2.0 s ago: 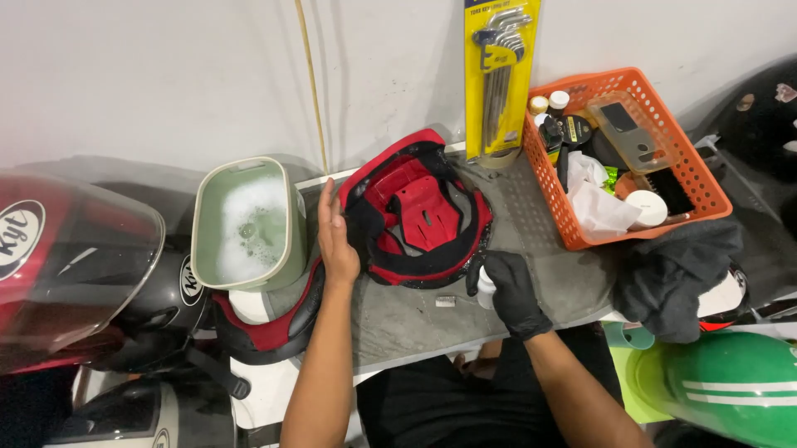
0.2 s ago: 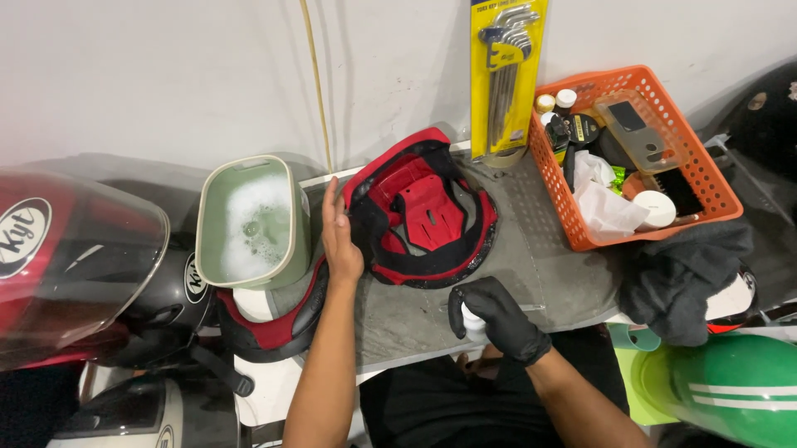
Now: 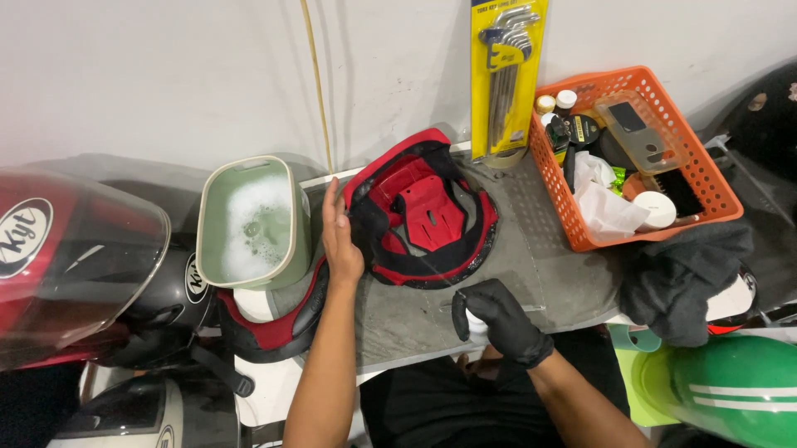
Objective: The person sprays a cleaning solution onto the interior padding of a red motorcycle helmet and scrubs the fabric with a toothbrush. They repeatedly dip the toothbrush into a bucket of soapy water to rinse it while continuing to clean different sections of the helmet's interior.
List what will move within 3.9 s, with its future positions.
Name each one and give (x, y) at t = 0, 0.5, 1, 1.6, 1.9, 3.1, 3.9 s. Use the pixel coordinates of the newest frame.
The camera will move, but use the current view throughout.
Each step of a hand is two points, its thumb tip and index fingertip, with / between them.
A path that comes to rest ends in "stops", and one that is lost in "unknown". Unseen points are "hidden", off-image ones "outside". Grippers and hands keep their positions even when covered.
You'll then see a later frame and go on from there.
small white spray bottle: (477, 325) (481, 324) (485, 322) (490, 317) (491, 318) (493, 327) (500, 327)
right hand: (457, 290)/(443, 311) (461, 290)/(445, 310) (466, 284)/(449, 305) (471, 278)/(453, 299) (472, 279)/(454, 300) (487, 292)/(466, 313) (498, 290)/(474, 311)

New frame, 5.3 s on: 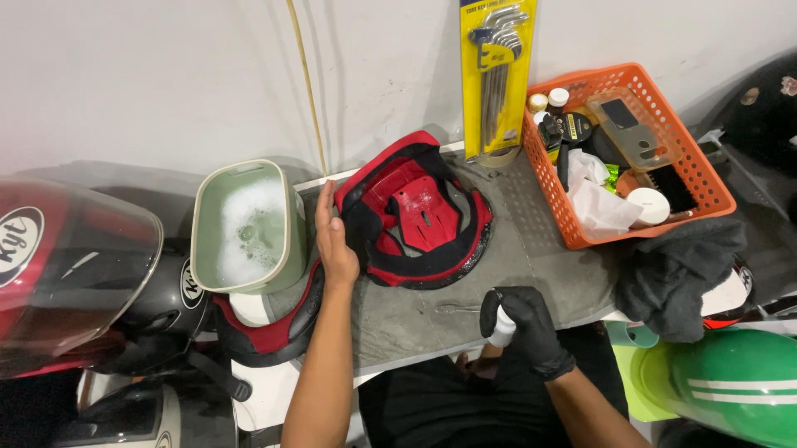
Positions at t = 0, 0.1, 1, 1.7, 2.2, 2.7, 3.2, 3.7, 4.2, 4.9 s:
small white spray bottle: (502, 327) (501, 327) (501, 327) (500, 326) (500, 325) (494, 316) (438, 282) (429, 303) (407, 292) (375, 301)
left hand: (332, 217)/(326, 183) (332, 219)/(327, 184) (333, 221)/(327, 185) (334, 221)/(328, 185) (334, 220)/(328, 185) (354, 227)/(343, 190) (445, 277)/(449, 235) (378, 297)/(437, 268) (431, 274)/(427, 300) (396, 280)/(391, 305)
right hand: (499, 293)/(482, 319) (497, 296)/(484, 326) (496, 298)/(486, 329) (497, 295)/(484, 329) (496, 297)/(486, 329) (501, 282)/(475, 306) (450, 267)/(436, 261) (486, 254)/(477, 251) (499, 179)/(500, 179) (514, 172)/(497, 188)

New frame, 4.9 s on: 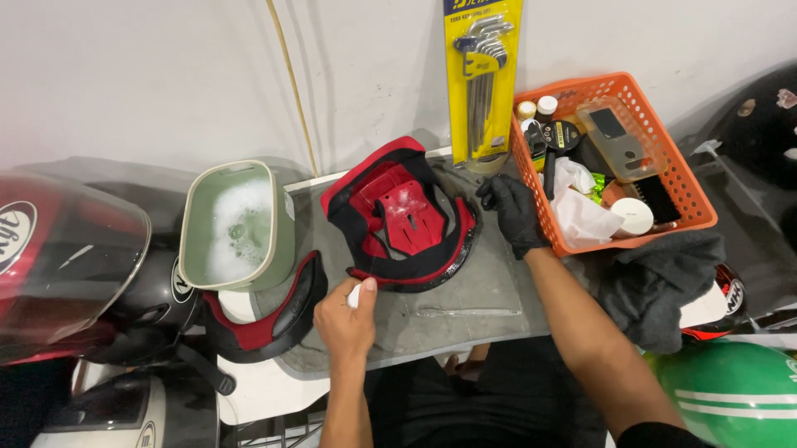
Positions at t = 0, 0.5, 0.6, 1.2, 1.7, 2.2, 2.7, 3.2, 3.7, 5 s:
small white spray bottle: (355, 296) (354, 302) (355, 303) (368, 312) (379, 316) (383, 316) (381, 308) (368, 314) (379, 314) (390, 315)
left hand: (375, 276)/(371, 300) (371, 282)/(370, 305) (370, 283)/(371, 306) (388, 298)/(379, 317) (398, 303)/(384, 327) (406, 303)/(396, 325) (400, 296)/(392, 323) (387, 301)/(373, 330) (400, 302)/(375, 332) (412, 302)/(410, 330)

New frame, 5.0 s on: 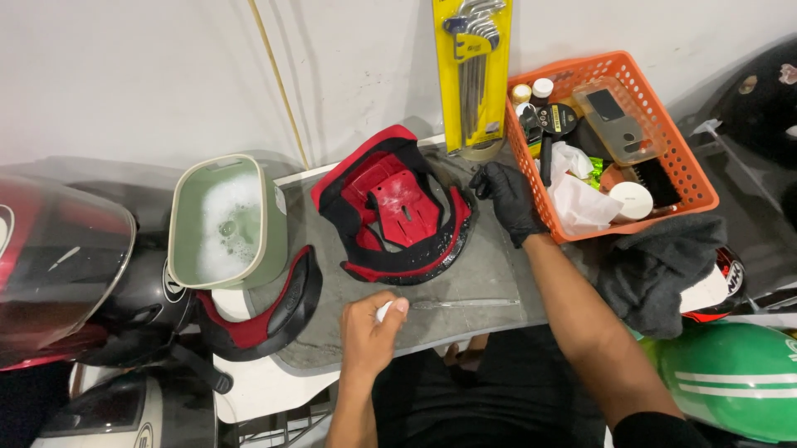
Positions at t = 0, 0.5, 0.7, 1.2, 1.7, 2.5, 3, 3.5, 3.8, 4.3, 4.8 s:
small white spray bottle: (384, 310) (382, 303) (381, 304) (373, 313) (345, 344) (375, 328) (362, 330) (340, 330) (337, 330) (353, 327) (363, 323)
left hand: (405, 297)/(405, 325) (403, 292)/(406, 316) (399, 291)/(405, 314) (392, 301)/(392, 327) (363, 328)/(355, 357) (398, 314)/(387, 334) (380, 315)/(375, 332) (356, 313)/(344, 341) (354, 311)/(339, 345) (371, 309)/(355, 341) (381, 306)/(364, 335)

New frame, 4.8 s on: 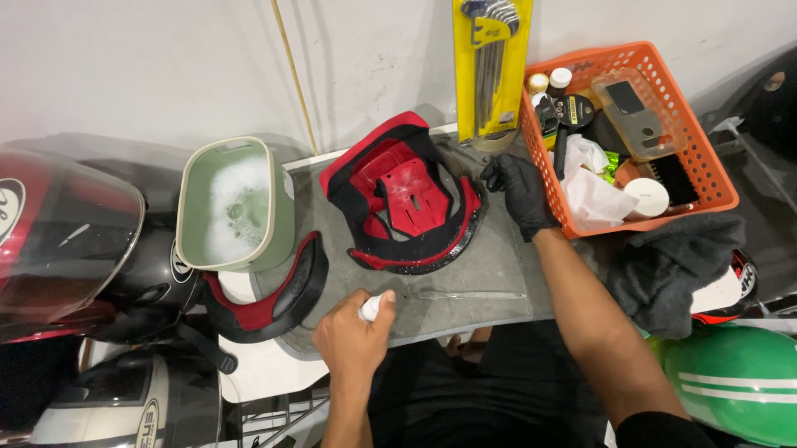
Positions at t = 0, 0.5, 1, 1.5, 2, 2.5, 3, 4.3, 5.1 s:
small white spray bottle: (370, 310) (333, 270) (367, 261) (516, 164) (498, 170) stops
clear toothbrush: (472, 295) (472, 295) (472, 295) (472, 295) (472, 295) (458, 281) hidden (455, 242) (459, 247)
red and black helmet liner: (403, 195) (403, 195) (403, 195) (403, 195) (401, 194) (412, 191) (421, 182) (389, 193) (395, 194)
left hand: (388, 294)/(370, 322) (343, 251)/(348, 279) (304, 253)/(380, 245) (412, 217)/(420, 141) (338, 189)/(308, 165) (348, 186)/(328, 177) (351, 199)/(342, 176) (388, 248)/(380, 225) (403, 256)/(394, 238)
right hand: (505, 156)/(485, 176) (503, 153)/(487, 176) (508, 167)/(494, 173) (493, 194)/(515, 165) (488, 213)/(521, 166) (485, 288)/(486, 272) (256, 193)/(259, 192) (481, 250)/(474, 242) (484, 258)/(484, 247)

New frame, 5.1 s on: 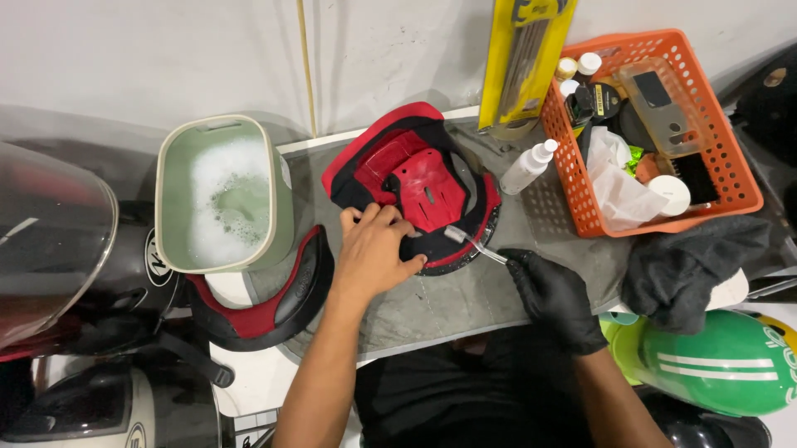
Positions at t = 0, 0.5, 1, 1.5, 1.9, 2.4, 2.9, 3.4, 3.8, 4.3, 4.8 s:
clear toothbrush: (483, 249) (468, 208) (453, 188) (451, 183) (484, 237) (483, 237) (486, 233) (480, 248) (470, 238) (477, 234) (471, 255)
red and black helmet liner: (413, 190) (410, 189) (398, 184) (393, 178) (398, 184) (401, 191) stops
left hand: (422, 259)/(410, 239) (416, 253)/(409, 246) (413, 252)/(404, 250) (406, 234)/(397, 230) (444, 259)/(444, 241) (435, 262)/(436, 215) (438, 265)/(437, 214) (438, 265)/(437, 214) (439, 265)/(438, 210) (439, 268)/(431, 190) (439, 268)/(437, 211)
right hand: (511, 263)/(508, 249) (497, 228)/(483, 223) (483, 207)/(469, 204) (483, 204)/(467, 201) (503, 256)/(497, 239) (497, 275)/(505, 265) (493, 262)/(502, 259) (484, 260)/(491, 259) (476, 269)/(480, 261) (487, 253)/(491, 241) (493, 260)/(492, 247)

